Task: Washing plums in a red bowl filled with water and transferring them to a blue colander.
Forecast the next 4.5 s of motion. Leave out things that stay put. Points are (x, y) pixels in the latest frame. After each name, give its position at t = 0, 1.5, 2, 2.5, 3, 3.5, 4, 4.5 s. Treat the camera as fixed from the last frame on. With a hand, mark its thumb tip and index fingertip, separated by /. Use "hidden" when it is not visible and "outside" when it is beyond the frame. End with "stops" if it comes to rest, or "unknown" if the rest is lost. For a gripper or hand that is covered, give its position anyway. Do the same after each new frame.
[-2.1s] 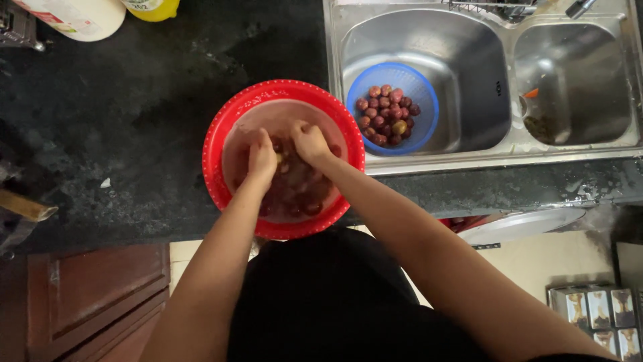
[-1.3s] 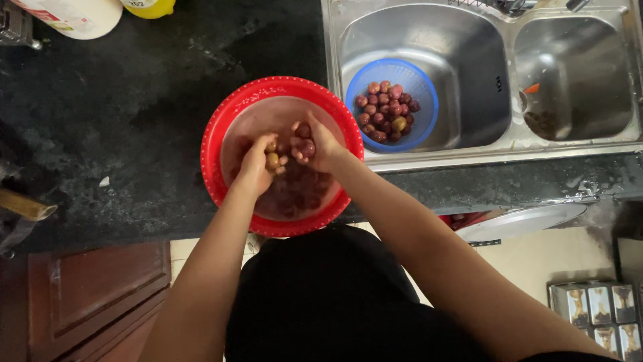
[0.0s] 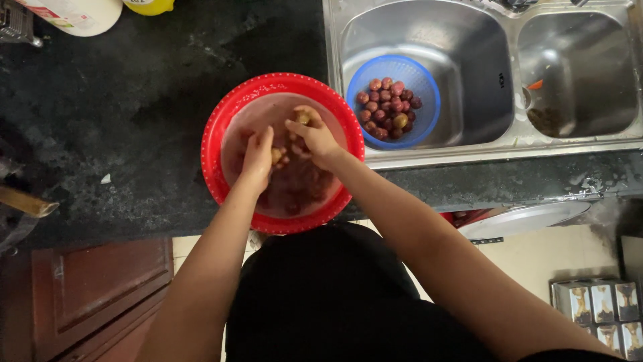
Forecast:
handful of plums: (291, 141) (395, 111) (383, 111) hidden hidden hidden hidden hidden
left hand: (266, 127)/(273, 139) (262, 144)/(270, 132) (228, 180)/(233, 170) (244, 163)/(239, 143) (255, 162)/(247, 135) (267, 179)/(260, 145) (266, 159)/(267, 147) (258, 143)/(273, 163)
right hand: (288, 122)/(293, 111) (407, 71)/(398, 75) (393, 95)/(383, 94) (331, 164)/(324, 163) (296, 144)/(291, 120) (292, 147)/(286, 129) (282, 152)/(280, 137) (294, 131)/(283, 138)

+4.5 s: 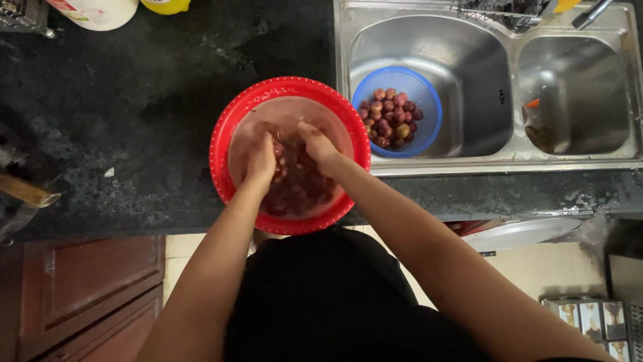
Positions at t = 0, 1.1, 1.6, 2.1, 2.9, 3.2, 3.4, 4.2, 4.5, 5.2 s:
handful of plums: (289, 153) (294, 154) (294, 154) (288, 151) (293, 147) (297, 153) (307, 144) (396, 109) hidden hidden
left hand: (270, 132)/(283, 152) (267, 130)/(275, 141) (265, 130)/(279, 143) (279, 139)/(278, 135) (271, 132)/(282, 146) (282, 133)/(286, 132) (288, 123)/(301, 131) (219, 166)/(220, 161) (236, 157)/(227, 141) (266, 155)/(252, 140)
right hand: (305, 121)/(294, 128) (310, 117)/(298, 137) (310, 116)/(303, 133) (294, 131)/(292, 123) (288, 133)/(292, 126) (290, 126)/(289, 124) (312, 115)/(299, 127) (406, 97)/(398, 96) (371, 89)/(369, 85) (294, 152)/(309, 128)

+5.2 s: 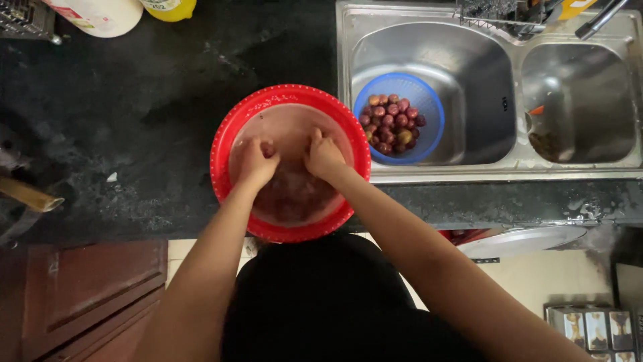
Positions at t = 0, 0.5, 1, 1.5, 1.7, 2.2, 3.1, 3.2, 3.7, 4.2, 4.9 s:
handful of plums: (268, 149) (282, 157) (283, 151) (286, 150) (287, 152) (309, 155) (418, 112) (421, 111) (414, 114) hidden hidden
left hand: (280, 155)/(266, 141) (266, 140)/(269, 159) (281, 152)/(270, 142) (277, 145)/(273, 146) (282, 153)/(277, 142) (269, 121)/(295, 133) (411, 129)/(398, 91) (349, 139)/(339, 116) (262, 164)/(254, 150) (284, 168)/(282, 142) (286, 162)/(278, 157)
right hand: (307, 152)/(322, 128) (291, 145)/(301, 149) (292, 147)/(293, 136) (289, 148)/(293, 137) (294, 136)/(299, 139) (321, 120)/(299, 128) (440, 84)/(428, 89) (441, 84)/(429, 88) (424, 103)/(415, 98) (326, 150)/(318, 139) (301, 162)/(304, 154)

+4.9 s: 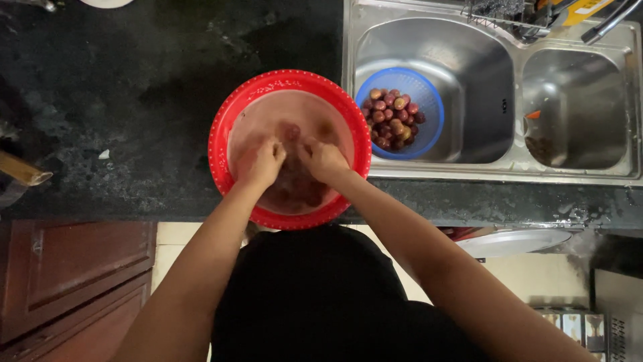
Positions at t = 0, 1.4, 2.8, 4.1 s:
handful of plums: (291, 152) (296, 149) (290, 156) (304, 147)
left hand: (284, 150)/(276, 145) (287, 147)/(281, 142) (272, 132)/(286, 143) (302, 147)/(300, 144)
right hand: (299, 151)/(303, 143) (312, 130)/(312, 133) (305, 132)/(297, 138) (312, 122)/(307, 120)

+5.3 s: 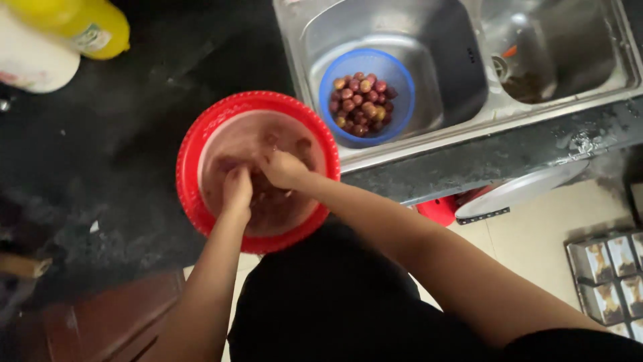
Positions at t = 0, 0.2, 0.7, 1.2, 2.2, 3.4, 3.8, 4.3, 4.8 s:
handful of plums: (255, 173) (249, 170) (301, 148) (347, 138) (387, 134) (365, 125) (378, 119) hidden hidden
left hand: (243, 161)/(251, 161) (228, 160)/(239, 157) (284, 119)/(298, 125) (349, 117)/(342, 104) (338, 110)/(351, 103) (352, 97)/(372, 101) (353, 100)/(364, 96) (191, 201)/(187, 194) (223, 180)/(220, 163)
right hand: (258, 157)/(257, 155) (253, 151)/(249, 152) (300, 133)/(288, 128) (340, 138)/(348, 107) (432, 105)/(415, 103) (361, 115)/(357, 105) (386, 100)/(366, 107) (408, 103)/(396, 109) (308, 148)/(297, 136)

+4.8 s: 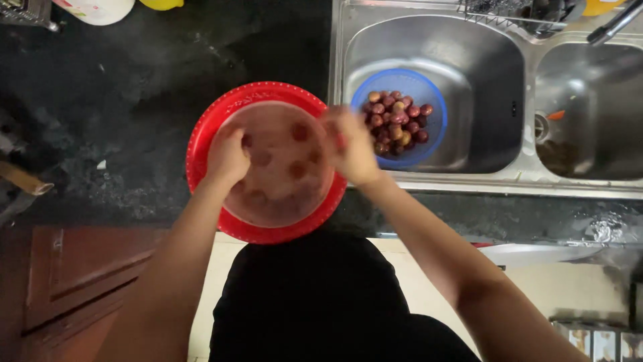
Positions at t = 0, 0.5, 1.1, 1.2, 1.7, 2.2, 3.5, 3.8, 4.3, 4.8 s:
handful of plums: hidden (254, 157) (252, 150) (253, 151) (277, 144) (281, 139) (278, 127) (284, 144) (278, 138) (347, 129)
left hand: (243, 144)/(245, 128) (257, 158)/(250, 143) (260, 150)/(256, 145) (259, 152)/(257, 143) (263, 151)/(259, 141) (270, 146)/(264, 140) (255, 122)/(257, 127) (261, 140)/(259, 141) (245, 98)/(264, 106) (248, 94)/(264, 90)
right hand: (331, 133)/(325, 118) (298, 153)/(298, 128) (297, 142)/(297, 125) (296, 144)/(298, 129) (290, 143)/(291, 127) (295, 119)/(297, 121) (301, 118)/(298, 100) (304, 136)/(314, 141) (291, 109)/(279, 131) (339, 104)/(335, 112)

